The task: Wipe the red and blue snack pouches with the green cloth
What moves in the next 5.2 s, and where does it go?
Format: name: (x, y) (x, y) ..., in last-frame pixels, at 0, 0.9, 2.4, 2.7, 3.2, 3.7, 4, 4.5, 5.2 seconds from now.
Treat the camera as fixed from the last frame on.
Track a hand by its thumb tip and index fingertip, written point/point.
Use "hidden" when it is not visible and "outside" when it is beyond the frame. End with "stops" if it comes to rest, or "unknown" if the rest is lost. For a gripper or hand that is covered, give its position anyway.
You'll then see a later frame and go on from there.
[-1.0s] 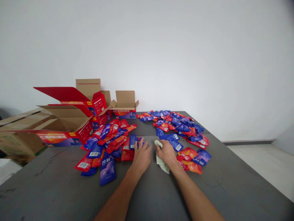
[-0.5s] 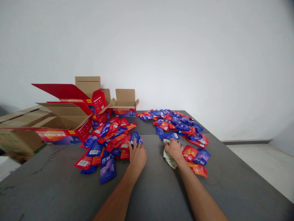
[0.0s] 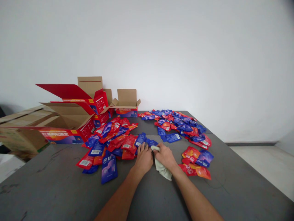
pale green cloth: (162, 167) (156, 165) (159, 161) (157, 165) (156, 163) (156, 167) (157, 165) (156, 164) (157, 167)
blue snack pouch: (152, 143) (146, 139) (151, 145) (150, 142) (148, 142) (148, 141) (149, 143) stops
left hand: (151, 154)/(153, 148) (146, 143)/(146, 138) (149, 156)/(153, 139) (149, 152)/(149, 136) (145, 145)/(143, 137) (147, 144)/(146, 136) (148, 150)/(146, 136) (150, 154)/(150, 138) (149, 154)/(150, 139)
right hand: (156, 150)/(157, 148) (151, 148)/(151, 147) (156, 144)/(153, 140) (152, 149)/(149, 144) (152, 146)/(151, 141) (149, 150)/(147, 145) (153, 148)/(150, 143) (153, 149)/(149, 145) (153, 151)/(147, 148)

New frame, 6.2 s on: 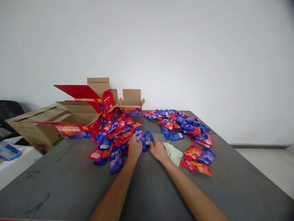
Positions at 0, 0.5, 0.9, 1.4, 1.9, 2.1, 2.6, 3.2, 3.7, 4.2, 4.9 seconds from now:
pale green cloth: (174, 153) (174, 153) (174, 153) (174, 153) (174, 153) (174, 153) (174, 153) (174, 153) (174, 153) (170, 151) (193, 152)
blue snack pouch: (139, 136) (129, 137) hidden hidden hidden hidden hidden hidden hidden hidden hidden
blue snack pouch: (148, 139) (141, 137) hidden hidden hidden hidden hidden hidden hidden hidden hidden
red snack pouch: (197, 167) (197, 167) (197, 167) (197, 167) (197, 167) (197, 167) (197, 167) (197, 167) (197, 167) (197, 167) (189, 161)
left hand: (139, 140)/(138, 133) (131, 142)/(124, 135) (129, 140)/(127, 134) (123, 140)/(122, 132) (115, 137)/(114, 129) (113, 137)/(111, 129) (102, 138)/(102, 130) (105, 137)/(105, 129) (130, 146)/(131, 139) (153, 152)/(154, 145) (199, 173)/(189, 149)
right hand: (152, 142)/(152, 138) (139, 142)/(140, 141) unknown

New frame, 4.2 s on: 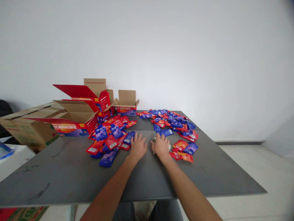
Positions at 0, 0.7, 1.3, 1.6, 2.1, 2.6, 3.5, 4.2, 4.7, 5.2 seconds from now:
pale green cloth: (161, 144) (180, 145) (175, 150) (163, 146) (151, 144) (151, 141) (151, 137) (152, 136) (144, 143) (148, 143)
red snack pouch: (182, 157) (176, 152) (164, 150) (158, 149) (148, 146) (143, 142) (146, 139) (147, 141) (143, 132) (141, 132)
red snack pouch: (180, 145) (178, 142) (175, 138) (161, 133) (148, 124) stops
left hand: (145, 144)/(146, 138) (182, 158)/(175, 141) (177, 156)/(173, 143) (155, 149)/(157, 139) (143, 140)/(142, 141) (145, 140)/(143, 131) (146, 143)/(149, 130) (148, 145)/(150, 131) (143, 140)/(143, 129) (141, 134)/(137, 129)
right hand: (153, 142)/(158, 134) (182, 144)/(184, 142) (175, 145)/(176, 146) (162, 141)/(164, 142) (151, 138)/(152, 136) unknown

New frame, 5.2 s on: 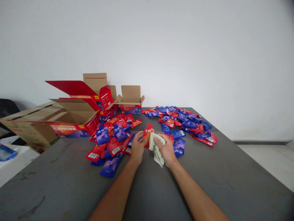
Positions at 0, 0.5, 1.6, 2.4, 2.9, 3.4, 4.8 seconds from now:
pale green cloth: (157, 149) (154, 149) (152, 153) (160, 156) (161, 155) (159, 155) (159, 143)
red snack pouch: (148, 136) (148, 139) (149, 138) (135, 136) (132, 139) stops
red snack pouch: (167, 138) (167, 138) (167, 138) (157, 139) (151, 138) (153, 137) (158, 145)
left hand: (148, 139)/(144, 132) (150, 139)/(148, 131) (147, 139)/(148, 130) (139, 139)/(140, 136) (150, 146)/(153, 144) (150, 144)/(149, 138) (157, 150)/(158, 135)
right hand: (155, 138)/(156, 137) (154, 143)/(150, 138) (152, 147)/(146, 144) (158, 146)/(158, 145) (158, 146)/(158, 147) (155, 147)/(153, 145) (160, 139)/(157, 134)

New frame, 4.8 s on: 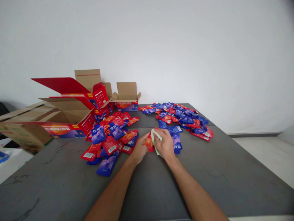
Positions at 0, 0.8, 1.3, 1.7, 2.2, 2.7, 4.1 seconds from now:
pale green cloth: (156, 140) (157, 145) (150, 147) (154, 142) (150, 149) (152, 148) (157, 146)
red snack pouch: (150, 143) (145, 134) (147, 133) (148, 141) (147, 135) (143, 131) (128, 135)
blue snack pouch: (177, 143) (177, 143) (177, 143) (177, 143) (177, 143) (177, 143) (148, 141)
left hand: (153, 146)/(154, 132) (146, 137)/(145, 128) (146, 135)/(148, 131) (150, 142)/(150, 130) (147, 143)/(146, 130) (143, 138)/(140, 127) (144, 146)/(151, 134)
right hand: (156, 135)/(154, 131) (154, 135)/(153, 132) (149, 139)/(146, 135) (154, 137)/(151, 132) (149, 142)/(145, 137) (151, 140)/(148, 136) (156, 137)/(155, 135)

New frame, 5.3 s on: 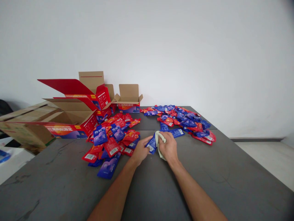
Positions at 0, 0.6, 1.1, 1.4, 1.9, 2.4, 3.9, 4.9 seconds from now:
pale green cloth: (160, 143) (154, 148) (153, 149) (152, 151) (158, 144) (153, 153) (178, 147) (168, 154)
blue snack pouch: (152, 144) (148, 133) (148, 132) (148, 135) (153, 139) hidden (132, 133) (132, 133)
blue snack pouch: (176, 133) (176, 133) (176, 133) (176, 133) (176, 133) (176, 133) (179, 134) (155, 141)
left hand: (151, 150)/(154, 136) (147, 145)/(147, 131) (147, 137)/(145, 131) (147, 139)/(148, 131) (153, 150)/(155, 133) unknown
right hand: (161, 138)/(158, 133) (154, 140)/(151, 137) (151, 140)/(150, 137) (151, 144)/(147, 139) (159, 139)/(156, 134) (152, 145)/(147, 141) (177, 138)/(176, 136) (164, 145)/(163, 145)

